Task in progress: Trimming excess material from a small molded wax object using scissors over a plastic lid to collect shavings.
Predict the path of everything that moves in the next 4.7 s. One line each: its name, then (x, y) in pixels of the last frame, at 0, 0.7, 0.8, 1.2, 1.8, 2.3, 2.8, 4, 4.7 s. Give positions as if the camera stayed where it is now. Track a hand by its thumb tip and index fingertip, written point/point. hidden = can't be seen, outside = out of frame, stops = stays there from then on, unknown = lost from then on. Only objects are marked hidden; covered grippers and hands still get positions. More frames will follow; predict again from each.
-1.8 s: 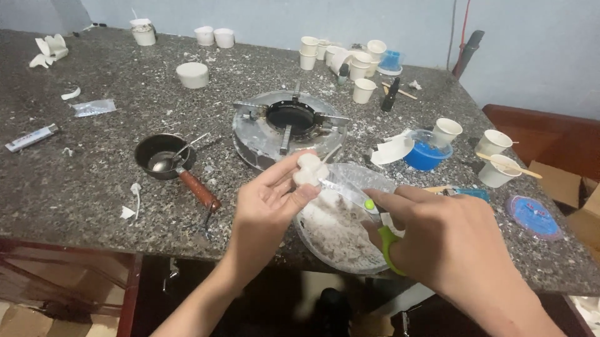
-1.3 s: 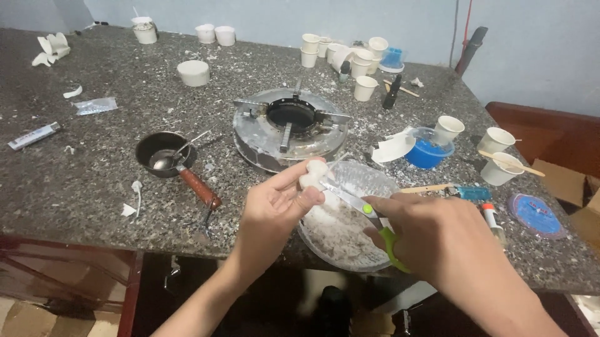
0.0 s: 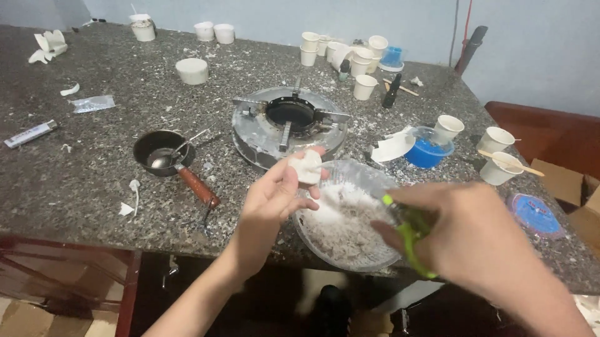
small white molded wax candle: (307, 168) (316, 171) (313, 172) (311, 169) (307, 175) (314, 156) (249, 141) (284, 149) (295, 161)
green-handled scissors: (394, 208) (358, 223) (367, 219) (375, 209) (352, 170) (348, 145) (344, 127) (328, 138) (331, 145)
left hand: (296, 170)/(322, 152) (310, 179)/(330, 185) (304, 178)/(309, 208) (299, 173)/(303, 203) (293, 173)/(304, 197) (265, 161)/(265, 121) (255, 155)/(247, 126) (289, 169)/(279, 126) (294, 174)/(293, 145)
right hand: (379, 226)/(376, 220) (356, 246)/(355, 227) (362, 237)/(360, 223) (364, 227)/(367, 230) (324, 183)/(319, 172) (324, 156)/(325, 155) (316, 132)/(318, 137) (295, 149)/(293, 145) (305, 156)/(296, 152)

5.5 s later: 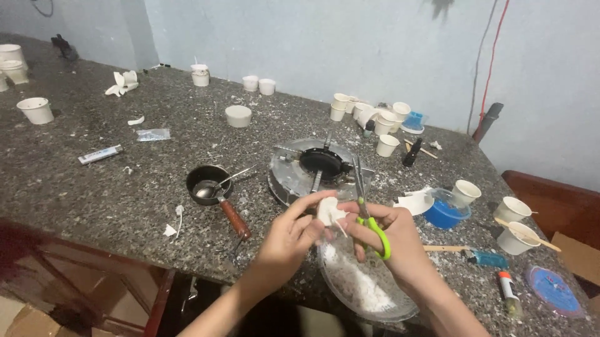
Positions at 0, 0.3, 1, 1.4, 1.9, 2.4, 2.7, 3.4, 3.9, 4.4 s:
small white molded wax candle: (330, 212) (320, 203) (322, 204) (327, 212) (327, 215) (327, 211) (335, 221) (333, 213) (332, 216) (326, 213)
green-handled scissors: (363, 209) (372, 224) (368, 232) (365, 232) (364, 233) (385, 214) (367, 211) (372, 225) (382, 221) (361, 234)
left hand: (325, 223)/(336, 195) (316, 213)/(326, 188) (318, 213)/(325, 186) (324, 219)/(331, 192) (322, 221)/(327, 197) (321, 219)/(330, 195) (331, 224)/(340, 204) (327, 221)/(334, 195) (327, 223)/(334, 200) (328, 224)/(331, 202)
right hand: (338, 221)/(333, 208) (349, 243)/(360, 205) (364, 246)/(367, 215) (377, 244)/(363, 217) (405, 247)/(365, 220) (360, 231)/(364, 212) (339, 222)/(342, 219) (356, 246)/(364, 218) (387, 221)/(375, 207) (365, 241)/(354, 216)

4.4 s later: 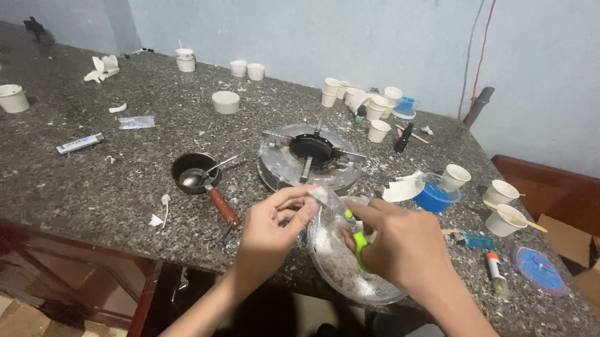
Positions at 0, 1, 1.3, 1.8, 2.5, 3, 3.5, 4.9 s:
small white molded wax candle: (314, 198) (324, 203) (331, 210) (335, 218) (315, 201) (311, 200) (309, 199) (316, 204)
green-handled scissors: (351, 219) (366, 201) (363, 201) (369, 208) (358, 232) (368, 229) (359, 230) (351, 230)
left hand: (316, 209)/(319, 187) (320, 216)/(320, 196) (331, 224)/(328, 208) (339, 241)/(332, 204) (325, 221)/(310, 186) (319, 220)/(306, 185) (316, 217)/(306, 185) (321, 221)/(310, 186)
right hand: (354, 226)/(344, 202) (339, 220)/(337, 199) (335, 218)/(333, 206) (343, 232)/(337, 209) (350, 242)/(356, 238) (359, 237)/(361, 235) (377, 230)/(357, 235) (347, 235)/(357, 239)

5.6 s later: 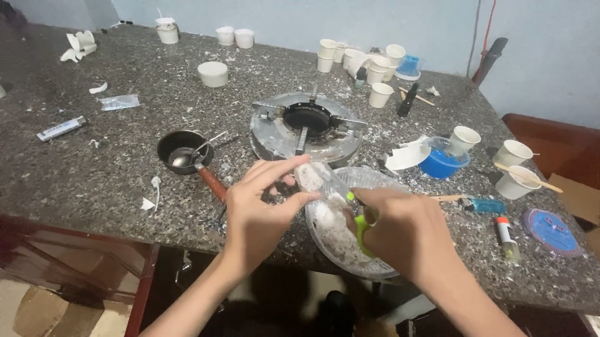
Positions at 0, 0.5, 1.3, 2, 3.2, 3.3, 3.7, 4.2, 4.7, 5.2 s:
small white molded wax candle: (312, 177) (320, 180) (343, 191) (337, 192) (314, 175) (315, 174) (307, 172) (311, 178) (313, 176) (305, 173)
green-handled scissors: (352, 201) (367, 179) (368, 172) (365, 182) (358, 203) (354, 207) (358, 204) (350, 205) (356, 198) (353, 203)
left hand: (319, 197)/(307, 158) (323, 202)/(314, 157) (335, 209)/(330, 194) (326, 202)/(325, 195) (320, 194)/(310, 164) (321, 195)/(310, 163) (317, 193)/(309, 155) (320, 197)/(309, 162) (318, 198)/(310, 160) (314, 193)/(305, 156)
right hand: (345, 205)/(361, 220) (336, 194)/(333, 187) (339, 183)/(347, 204) (344, 202)/(351, 211) (340, 221)/(358, 221) (337, 224)/(355, 217) (349, 218)/(367, 216) (344, 222)/(349, 190) (390, 205)/(353, 196) (342, 216)/(349, 192)

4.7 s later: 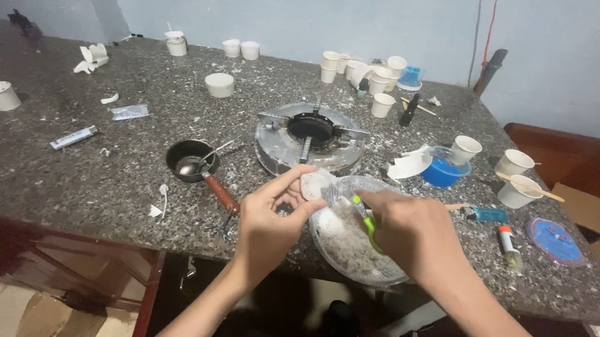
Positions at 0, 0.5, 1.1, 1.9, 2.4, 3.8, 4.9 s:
small white molded wax candle: (317, 184) (309, 182) (312, 185) (315, 187) (318, 187) (314, 185) (332, 205)
left hand: (322, 205)/(314, 169) (318, 201)/(309, 165) (317, 202)/(312, 169) (323, 203)/(314, 169) (323, 205)/(314, 172) (321, 203)/(310, 165) (327, 204)/(343, 194)
right hand: (392, 213)/(356, 204) (345, 224)/(352, 199) (353, 222)/(370, 227) (347, 225)/(365, 225) (365, 214)/(376, 235) (346, 221)/(373, 236) (335, 217)/(352, 219)

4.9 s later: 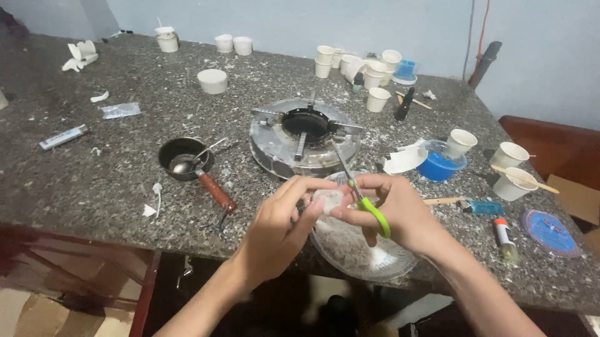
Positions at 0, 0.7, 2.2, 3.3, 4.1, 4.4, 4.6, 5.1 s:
small white molded wax candle: (327, 201) (345, 179) (354, 171) (335, 197) (332, 205) (337, 204) (338, 197) (338, 194)
green-handled scissors: (357, 191) (368, 182) (383, 175) (367, 187) (368, 196) (372, 196) (379, 192) (385, 189)
left hand: (322, 200)/(338, 190) (310, 183)/(312, 161) (325, 198)/(327, 173) (321, 202)/(323, 191) (323, 205)/(327, 190) (324, 210)/(329, 185) (344, 228)/(338, 179) (331, 207)/(342, 164)
right hand: (330, 213)/(347, 215) (339, 189)/(337, 191) (358, 183)/(355, 181) (347, 202)/(336, 187) (338, 225)/(336, 193) (337, 225)/(343, 197) (341, 219)/(354, 189) (351, 208)/(357, 196)

